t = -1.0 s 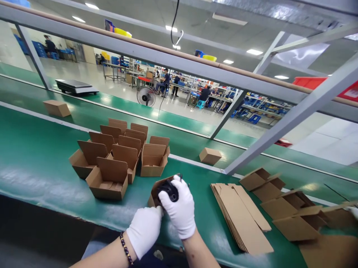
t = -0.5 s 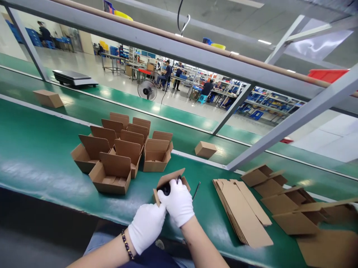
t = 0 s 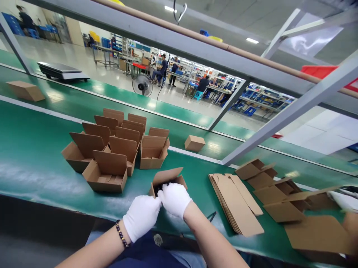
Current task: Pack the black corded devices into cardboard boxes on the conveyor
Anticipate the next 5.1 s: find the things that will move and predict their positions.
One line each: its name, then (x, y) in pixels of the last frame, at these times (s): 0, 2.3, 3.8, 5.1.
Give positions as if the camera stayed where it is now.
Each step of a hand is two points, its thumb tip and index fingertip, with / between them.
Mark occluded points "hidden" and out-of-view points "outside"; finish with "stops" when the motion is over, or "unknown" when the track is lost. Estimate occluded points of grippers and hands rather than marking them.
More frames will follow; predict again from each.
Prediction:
small cardboard box: (168, 185) (164, 174) (176, 189) (188, 166)
left hand: (158, 204)/(157, 207) (169, 191)/(160, 191) (162, 202)/(161, 184) (159, 213)/(161, 199)
right hand: (164, 195)/(164, 194) (167, 176)/(164, 178) (172, 199)/(176, 183) (185, 175)/(180, 166)

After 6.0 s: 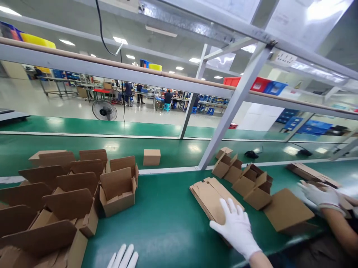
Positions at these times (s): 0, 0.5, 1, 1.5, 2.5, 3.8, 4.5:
small cardboard box: (215, 198) (217, 206) (151, 254) outside outside (137, 243) (128, 220)
right hand: (212, 218)/(220, 200) (223, 225)/(226, 208) outside/(164, 262) (149, 237)/(152, 212) outside (144, 264)/(149, 218) (147, 202)/(148, 192)

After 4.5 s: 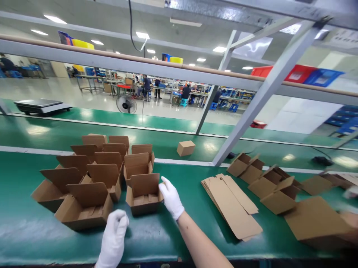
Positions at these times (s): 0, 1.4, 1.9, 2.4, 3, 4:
small cardboard box: (144, 195) (136, 183) stops
small cardboard box: hidden (165, 224) (152, 233) (156, 241) (148, 241) (162, 218)
left hand: (126, 216)/(127, 212) (154, 213)/(159, 204) (142, 215)/(137, 219) (139, 233)/(146, 234) (146, 266)/(147, 239) unknown
right hand: (161, 184)/(161, 177) (187, 208)/(194, 192) (171, 228)/(169, 210) (165, 262)/(177, 225) (156, 243)/(154, 238) (168, 239)/(172, 202)

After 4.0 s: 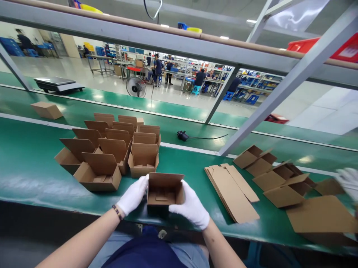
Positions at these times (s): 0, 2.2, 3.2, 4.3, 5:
small cardboard box: (165, 192) (152, 179) (152, 179) (159, 180) (159, 183)
black corded device: (182, 136) (193, 137) (194, 187) (140, 184) (144, 188)
right hand: (170, 209)/(175, 180) (191, 157)/(200, 135) (183, 187)/(196, 172) (150, 190)/(154, 178) (146, 194)/(149, 194)

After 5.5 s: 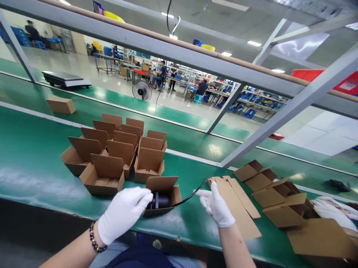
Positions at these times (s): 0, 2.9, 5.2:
small cardboard box: (162, 196) (166, 195) (186, 132)
left hand: (152, 196)/(153, 195) (144, 205)/(152, 197) unknown

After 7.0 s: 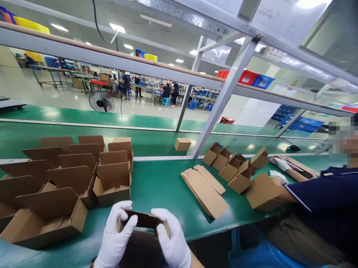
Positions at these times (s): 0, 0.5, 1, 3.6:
small cardboard box: (143, 231) (141, 238) (139, 242) (117, 209)
left hand: (135, 213)/(126, 219) (131, 227)/(136, 229) (133, 263)/(135, 235) unknown
right hand: (163, 224)/(157, 211) (148, 264)/(146, 232) (142, 243)/(143, 231) (173, 152)/(170, 148)

